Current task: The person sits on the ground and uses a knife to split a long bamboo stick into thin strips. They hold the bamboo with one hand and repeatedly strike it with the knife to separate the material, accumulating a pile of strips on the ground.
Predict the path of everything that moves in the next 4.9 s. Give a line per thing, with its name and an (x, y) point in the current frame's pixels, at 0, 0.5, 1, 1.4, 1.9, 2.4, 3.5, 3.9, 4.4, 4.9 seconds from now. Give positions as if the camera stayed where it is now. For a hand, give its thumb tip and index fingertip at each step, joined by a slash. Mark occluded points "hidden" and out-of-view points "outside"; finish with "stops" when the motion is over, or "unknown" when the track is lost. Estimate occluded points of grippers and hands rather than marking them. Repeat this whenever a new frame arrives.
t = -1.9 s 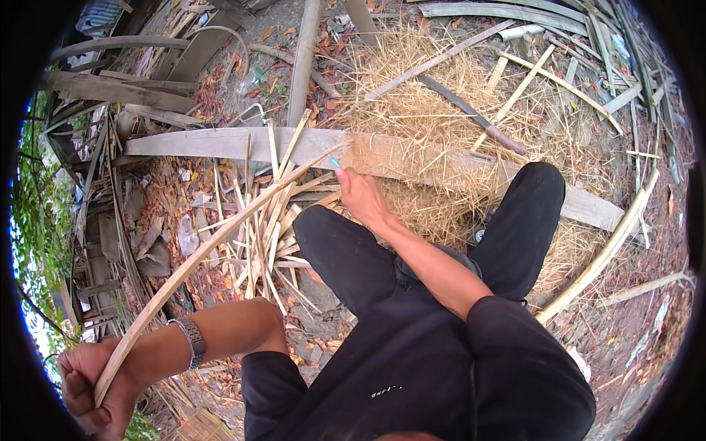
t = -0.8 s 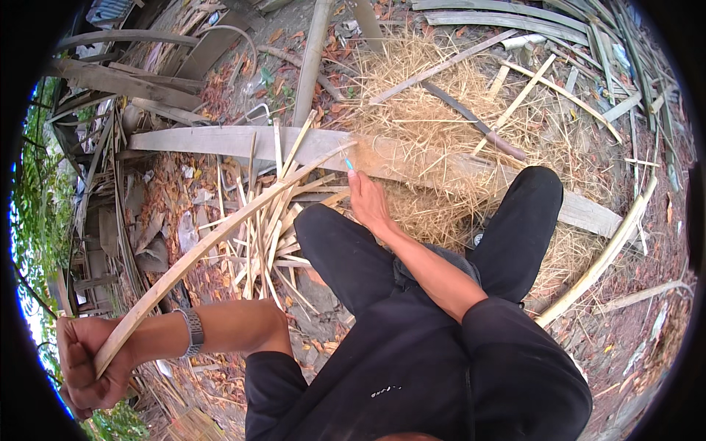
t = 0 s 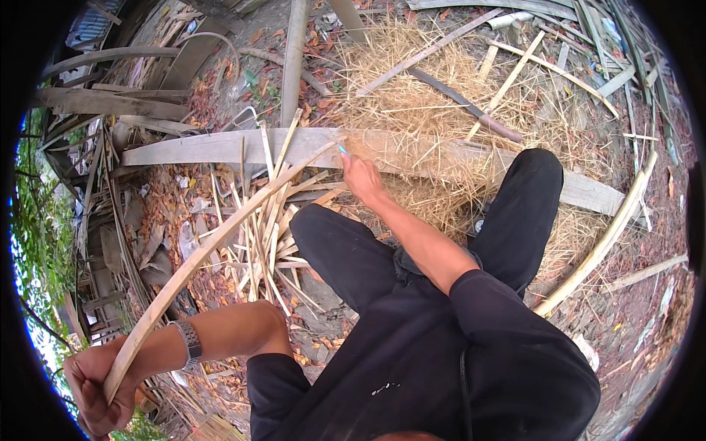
long bamboo strip: (212, 243) (200, 228) (196, 229) (197, 227) (197, 229) (208, 226) (211, 246) (215, 238) (191, 277) (202, 303)
small blue-handled knife: (342, 149) (367, 169) (324, 160) (320, 156) (359, 161) (353, 149) (329, 167) (354, 151) (332, 150) (275, 245)
right hand: (344, 157)/(352, 168) (367, 172)/(374, 185) (326, 166)/(332, 178) (326, 165)/(338, 175) (362, 169)/(367, 180) (356, 153)/(362, 165) (337, 169)/(345, 180) (352, 157)/(359, 171) (341, 162)/(353, 189) (289, 254)/(324, 260)

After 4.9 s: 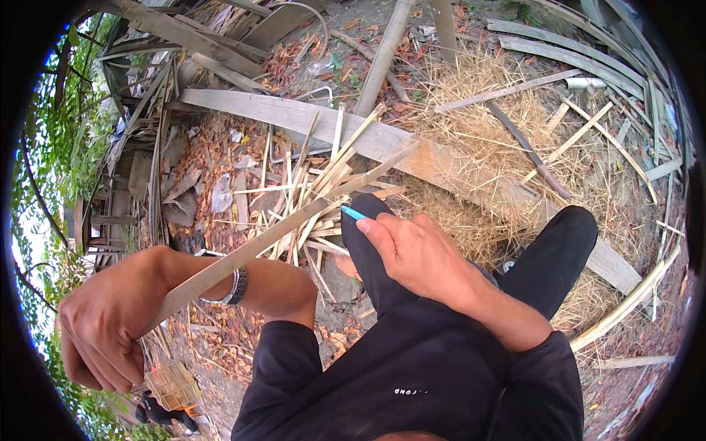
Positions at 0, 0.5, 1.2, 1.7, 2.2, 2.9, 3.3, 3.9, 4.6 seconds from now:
long bamboo strip: (265, 239) (254, 243) (271, 221) (285, 213) (286, 206) (290, 205) (277, 194) (117, 273) (123, 294)
small blue-handled knife: (350, 212) (347, 208) (394, 181) (409, 164) (405, 156) (422, 152) (442, 178) (216, 281) (426, 188)
right hand: (365, 222)/(388, 241) (370, 218)/(391, 223) (404, 190)/(412, 207) (419, 172)/(427, 196) (411, 163)/(415, 181) (424, 157)/(430, 168) (439, 182)/(444, 192) (271, 339)/(284, 315) (431, 197)/(440, 210)

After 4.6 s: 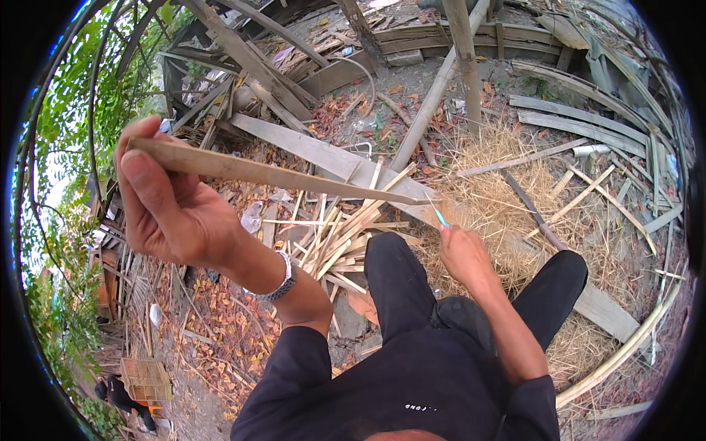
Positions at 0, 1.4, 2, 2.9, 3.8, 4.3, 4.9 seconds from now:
long bamboo strip: (278, 178) (292, 168) (300, 185) (318, 194) (277, 169) (291, 168) (315, 157)
small blue-handled knife: (440, 217) (409, 208) (425, 216) (448, 215) (349, 202) (358, 205) (428, 197)
left hand: (121, 163)/(141, 118) (122, 147)/(143, 105) (109, 165)/(126, 127) (115, 174)/(130, 159) (103, 178)/(178, 165) (102, 169)/(184, 164) (103, 151)/(200, 150)
right hand: (443, 222)/(449, 237) (409, 226)/(416, 240) (428, 227)/(432, 241) (446, 219)/(448, 230) (362, 235)/(382, 235) (370, 241)/(394, 244) (431, 218)/(443, 227)

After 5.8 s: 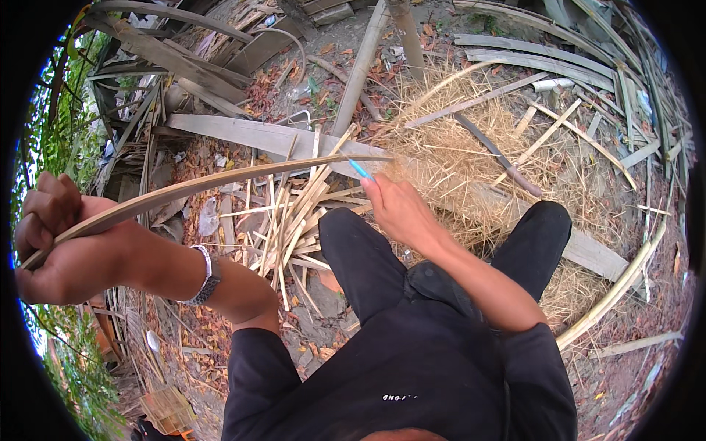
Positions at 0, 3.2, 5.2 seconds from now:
long bamboo strip: (210, 181) (219, 163) hidden
small blue-handled knife: (357, 168) (404, 178) (381, 158)
right hand: (369, 181)/(378, 195) (408, 182)/(414, 194) (390, 170)/(397, 183)

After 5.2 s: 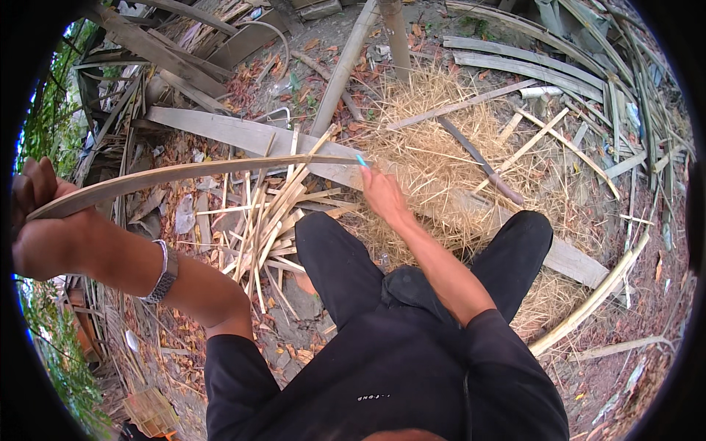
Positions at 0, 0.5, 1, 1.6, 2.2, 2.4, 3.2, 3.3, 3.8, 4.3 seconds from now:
long bamboo strip: hidden hidden hidden (214, 189) (98, 149) hidden hidden (116, 303) (173, 183) (145, 211)
small blue-handled knife: (361, 161) (388, 175) (380, 171) (369, 175) (383, 180) (399, 154) (382, 163) (396, 167) (272, 192) (258, 200)
right hand: (369, 174)/(376, 187) (386, 182)/(394, 191) (375, 176)/(381, 188) (377, 184)/(383, 197) (386, 182)/(392, 194) (397, 162)/(399, 173) (383, 173)/(387, 184) (389, 174)/(394, 186) (290, 220)/(298, 226) (276, 228)/(295, 240)

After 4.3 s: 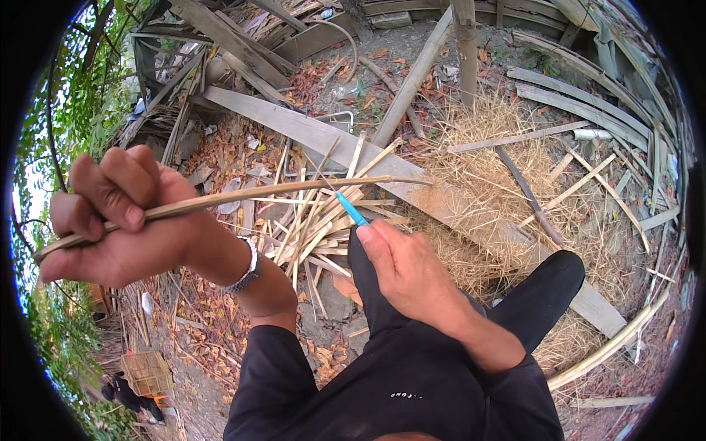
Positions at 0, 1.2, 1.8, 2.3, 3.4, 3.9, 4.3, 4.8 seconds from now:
long bamboo strip: (237, 195) (259, 209) (267, 218) (269, 216) (283, 210) (277, 208) (282, 199) (288, 201)
small blue-handled knife: (346, 205) (389, 213) (446, 222) (368, 218) (427, 202) (408, 200) (406, 192) (423, 191)
left hand: (52, 285)/(103, 236) (58, 323)/(108, 255) (62, 323)/(109, 256) (51, 338)/(105, 262) (51, 337)/(104, 260) (61, 317)/(105, 259) (54, 298)/(106, 242) (59, 311)/(104, 253)
right hand: (362, 235)/(373, 248) (391, 239)/(396, 257) (446, 228)/(442, 245) (374, 248)/(383, 263) (438, 224)/(434, 243) (421, 218)/(418, 236) (411, 207)/(412, 225) (428, 207)/(422, 226)

